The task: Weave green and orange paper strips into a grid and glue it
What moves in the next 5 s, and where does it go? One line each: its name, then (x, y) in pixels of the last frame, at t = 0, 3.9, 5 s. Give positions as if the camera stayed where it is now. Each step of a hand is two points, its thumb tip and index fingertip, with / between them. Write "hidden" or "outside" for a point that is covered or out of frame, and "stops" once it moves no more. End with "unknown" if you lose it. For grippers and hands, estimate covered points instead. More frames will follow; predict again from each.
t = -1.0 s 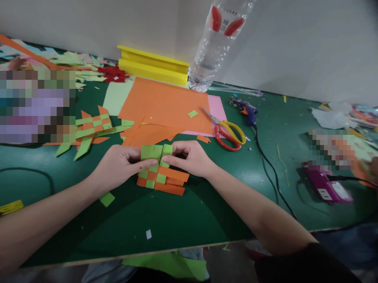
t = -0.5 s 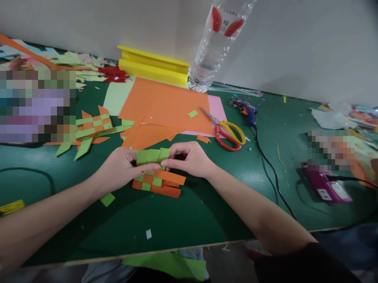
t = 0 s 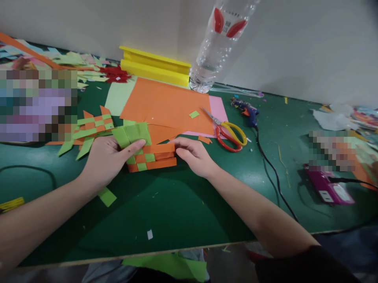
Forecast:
green and orange woven paper grid: (144, 149) (142, 149) (160, 165)
left hand: (142, 144)/(119, 160) (139, 144)/(112, 165) (157, 163)/(137, 174)
right hand: (174, 150)/(165, 151) (167, 152)/(170, 142) (162, 162)/(167, 158)

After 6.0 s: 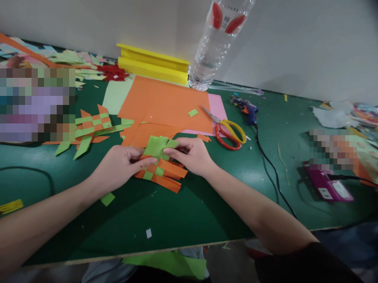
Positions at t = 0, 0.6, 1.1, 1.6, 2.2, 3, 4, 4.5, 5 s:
green and orange woven paper grid: (160, 164) (160, 164) (162, 168) (163, 166) (166, 172) (168, 169) (169, 163) (168, 157) (148, 131)
left hand: (155, 159)/(127, 168) (155, 160)/(127, 168) (157, 163)/(134, 171) (154, 158)/(133, 168) (158, 163)/(151, 171) (158, 159)/(152, 159) (161, 168)/(155, 166) (158, 161)/(148, 168) (143, 141)/(139, 143)
right hand: (161, 154)/(168, 157) (162, 151)/(168, 155) (161, 160)/(163, 154) (161, 156)/(165, 154) (160, 157)/(161, 155) (160, 153)/(166, 153) (167, 145)/(170, 149) (174, 139)/(172, 133) (165, 145)/(171, 151)

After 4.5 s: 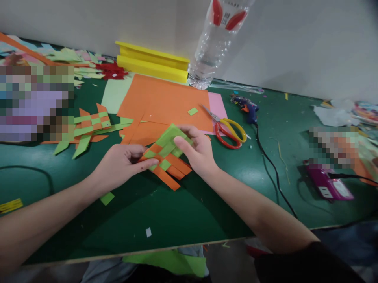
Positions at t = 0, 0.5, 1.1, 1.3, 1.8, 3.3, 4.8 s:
green and orange woven paper grid: (167, 156) (147, 130) (145, 132) (144, 133) (144, 132) (144, 140) (150, 132)
left hand: (158, 160)/(148, 167) (142, 140)/(138, 142) (150, 147)/(149, 154) (150, 147)/(148, 153) (150, 147)/(148, 153) (133, 134)/(117, 153) (129, 129)/(136, 140)
right hand: (174, 138)/(171, 132) (165, 144)/(171, 150) (164, 145)/(169, 152) (163, 145)/(171, 152) (164, 146)/(170, 151) (166, 147)/(177, 153) (174, 135)/(176, 142)

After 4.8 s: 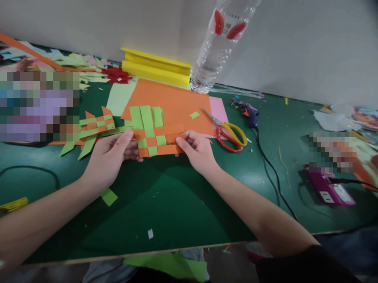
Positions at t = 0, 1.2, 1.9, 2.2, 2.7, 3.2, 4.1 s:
left hand: (134, 132)/(140, 142) (147, 143)/(145, 146) (147, 146)/(144, 152) (144, 142)/(143, 146) (145, 143)/(144, 149) (142, 143)/(143, 152) (150, 148)/(143, 153)

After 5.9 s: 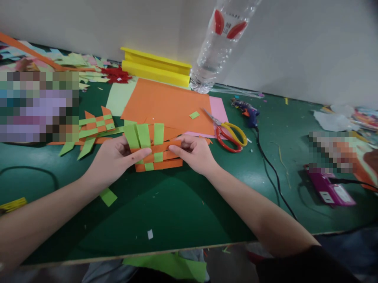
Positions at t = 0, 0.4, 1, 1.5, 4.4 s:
green and orange woven paper grid: (153, 149) (151, 157) (147, 156) (144, 154) (151, 142)
left hand: (152, 150)/(151, 146) (152, 152)/(145, 158) (150, 149)/(146, 150) (147, 145)/(143, 146) (154, 156)/(144, 162)
right hand: (168, 147)/(169, 148) (165, 157)/(166, 156) (166, 155)/(167, 156) (167, 154)/(168, 157) (167, 154)/(172, 143)

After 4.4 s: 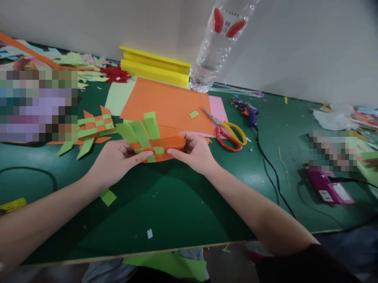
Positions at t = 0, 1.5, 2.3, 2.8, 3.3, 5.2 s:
green and orange woven paper grid: (151, 141) (148, 158) (149, 157) (151, 151) (151, 151) (153, 155)
left hand: (153, 155)/(143, 162) (151, 156)/(150, 158) (147, 153)/(147, 155) (146, 148)/(131, 166) unknown
right hand: (166, 154)/(172, 142) (163, 159)/(160, 159) (164, 158)/(160, 159) (165, 152)/(162, 153) (165, 153)/(162, 153) (164, 158)/(161, 159)

